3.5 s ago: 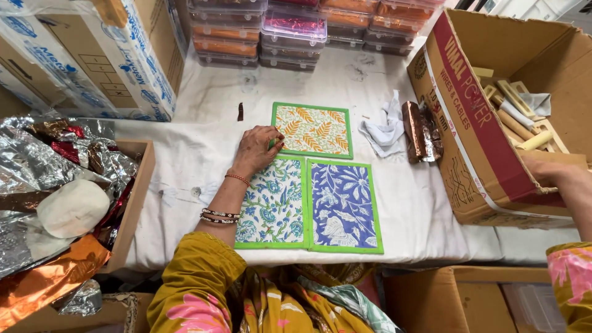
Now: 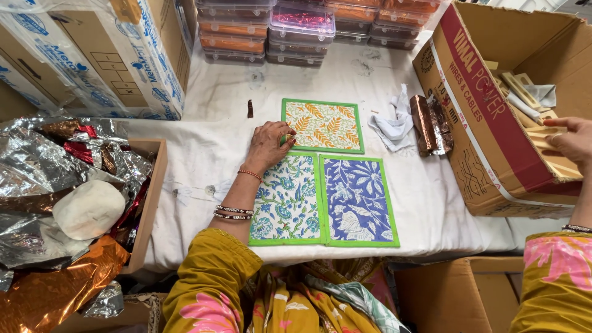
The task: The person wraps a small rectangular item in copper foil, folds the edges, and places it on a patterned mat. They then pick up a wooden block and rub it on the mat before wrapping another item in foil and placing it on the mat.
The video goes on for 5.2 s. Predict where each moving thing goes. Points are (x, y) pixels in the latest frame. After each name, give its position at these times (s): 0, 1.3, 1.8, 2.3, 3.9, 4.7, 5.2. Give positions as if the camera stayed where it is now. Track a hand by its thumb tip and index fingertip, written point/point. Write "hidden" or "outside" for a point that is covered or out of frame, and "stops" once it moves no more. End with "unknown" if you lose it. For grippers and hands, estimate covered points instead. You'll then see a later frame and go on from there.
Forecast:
left hand: (294, 142)/(294, 135) (295, 130)/(292, 124) (296, 134)/(291, 132) (296, 137)/(292, 133) (295, 141)/(292, 134) stops
right hand: (550, 135)/(549, 123) (516, 113)/(521, 109) unknown

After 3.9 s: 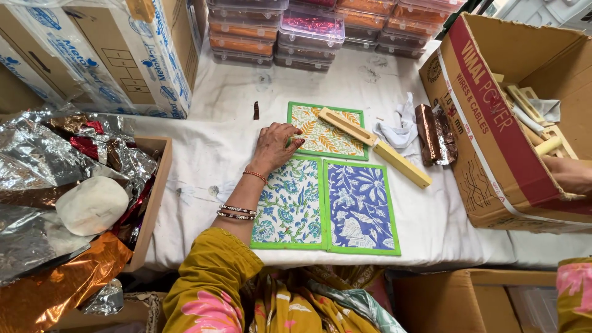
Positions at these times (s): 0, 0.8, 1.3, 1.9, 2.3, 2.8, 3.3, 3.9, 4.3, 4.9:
tan slotted wooden block: (347, 127) (347, 127) (347, 127) (347, 127) (347, 127) (346, 125) (365, 115) hidden hidden hidden
pale yellow wooden block: (402, 165) (402, 165) (402, 165) (402, 165) (402, 165) (402, 165) (402, 165) (402, 165) (395, 157) (337, 131)
yellow slotted wooden block: hidden hidden hidden outside (430, 148) (377, 164) (390, 171) (390, 171) (389, 169) (334, 142)
left hand: (303, 143)/(300, 135) (301, 145)/(301, 136) (302, 144)/(301, 134) (301, 143)/(301, 133) (300, 143)/(300, 133) (301, 143)/(301, 133) (301, 143)/(301, 133) (301, 143)/(300, 133) (301, 142)/(300, 133) (303, 133)/(298, 117)

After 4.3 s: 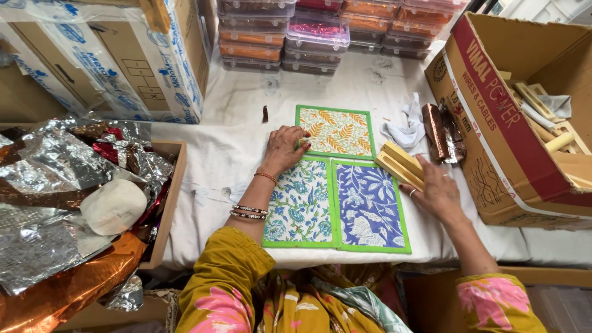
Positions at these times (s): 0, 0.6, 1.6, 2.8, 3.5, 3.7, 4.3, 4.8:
white wiping cloth: (405, 130) (405, 130) (404, 116) (332, 136) (324, 143) (334, 139) (337, 134) (364, 129)
pale yellow wooden block: (404, 158) (346, 134) (338, 139) (307, 134) (362, 134) (323, 141) (324, 144) (338, 138)
yellow slotted wooden block: (399, 171) (343, 145) (336, 152) (320, 150) (364, 146) (324, 151) (331, 154) (341, 149)
left hand: (309, 146)/(308, 137) (312, 137)/(307, 122) (325, 141)/(321, 125) (329, 144)/(334, 139) (326, 162)/(321, 138) (327, 162)/(321, 138) stops
right hand: (402, 187)/(421, 155) (354, 160)/(363, 137) (404, 129)/(403, 127) (338, 147)/(337, 131) (327, 153)/(325, 133) (338, 146)/(337, 130) (339, 146)/(338, 132) (373, 140)/(367, 125)

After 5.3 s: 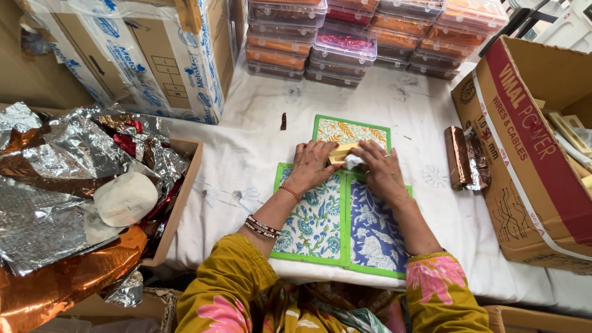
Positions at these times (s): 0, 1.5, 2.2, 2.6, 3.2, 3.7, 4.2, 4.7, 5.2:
white wiping cloth: (353, 161) (371, 152) (360, 152) (352, 154) (373, 146) (384, 145) (358, 157) (344, 160) (387, 147)
pale yellow wooden block: (343, 149) (355, 141) (355, 140) (356, 140) (349, 143) (355, 142) stops
yellow slotted wooden block: (339, 159) (347, 154) (347, 160) (344, 164) (351, 157) (357, 158) (346, 162) (356, 161) (358, 157)
left hand: (340, 168)/(336, 145) (335, 163)/(325, 145) (345, 174)/(333, 158) (339, 159)/(333, 160) (344, 167)/(336, 156) (343, 165)/(333, 152) (340, 172)/(332, 154) (336, 160)/(333, 155) (336, 156)/(334, 149)
right hand: (366, 166)/(353, 150) (380, 159)/(376, 148) (368, 159)/(365, 148) (364, 157)/(359, 144) (382, 149)/(378, 139) (398, 160)/(392, 143) (371, 164)/(360, 153) (360, 164)/(351, 152) (402, 160)/(396, 147)

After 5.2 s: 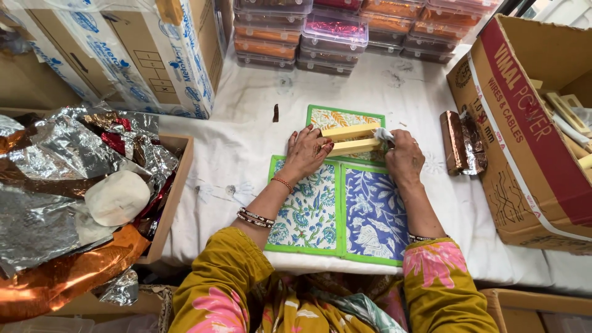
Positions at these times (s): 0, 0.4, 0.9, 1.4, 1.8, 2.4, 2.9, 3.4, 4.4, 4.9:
white wiping cloth: (383, 136) (382, 129) (360, 140) (339, 150) (378, 132) (367, 138) (343, 148) (345, 144) (353, 143) (345, 147)
pale yellow wooden block: (351, 131) (354, 140) (345, 142) (376, 142) (349, 145) (344, 143) (358, 138) (351, 140) (336, 145) (346, 142)
yellow slotted wooden block: (353, 147) (357, 151) (348, 153) (340, 161) (351, 155) (344, 153) (340, 157) (342, 158) (343, 154) (328, 148)
left hand: (331, 147)/(330, 140) (339, 152)/(337, 144) (338, 154)/(332, 138) (340, 158)/(330, 146) (335, 155)/(333, 139) (336, 164)/(333, 139) (340, 169)/(332, 129) (332, 146)/(329, 146) (335, 163)/(333, 133) (330, 144)/(324, 142)
right hand: (398, 148)/(392, 135) (396, 130)/(393, 121) (369, 149)/(362, 135) (351, 153)/(351, 137) (384, 141)/(381, 132) (375, 147)/(369, 134) (355, 159)/(342, 143) (362, 147)/(356, 135) stops

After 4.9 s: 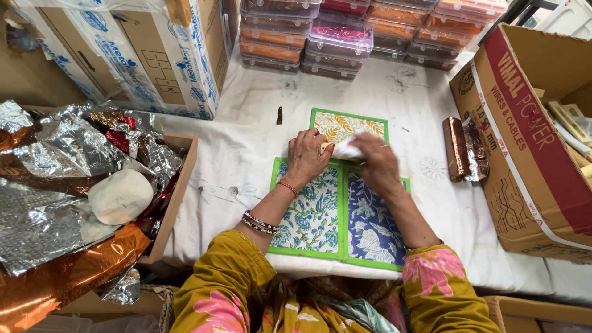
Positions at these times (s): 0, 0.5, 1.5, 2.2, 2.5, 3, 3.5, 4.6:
white wiping cloth: (347, 149) (385, 138) (343, 152) (377, 136) (389, 130) (381, 131) (367, 140) hidden
pale yellow wooden block: (348, 144) (357, 141) (367, 138) (350, 146) (353, 146) (350, 147) (344, 146) (348, 142)
yellow slotted wooden block: (330, 150) (357, 158) (340, 162) (350, 155) (353, 152) (350, 155) (346, 156) (344, 151)
left hand: (332, 146)/(325, 144) (341, 166)/(339, 148) (345, 169)/(342, 126) (334, 165)/(337, 129) (342, 163)/(344, 131) (337, 165)/(329, 147) (338, 161)/(332, 147) (328, 157)/(325, 130)
right hand: (367, 148)/(361, 138) (396, 152)/(393, 137) (355, 162)/(347, 142) (379, 141)/(379, 137) (386, 135)/(387, 129) (383, 136)/(385, 127) (372, 149)/(371, 140) (365, 150)/(371, 143)

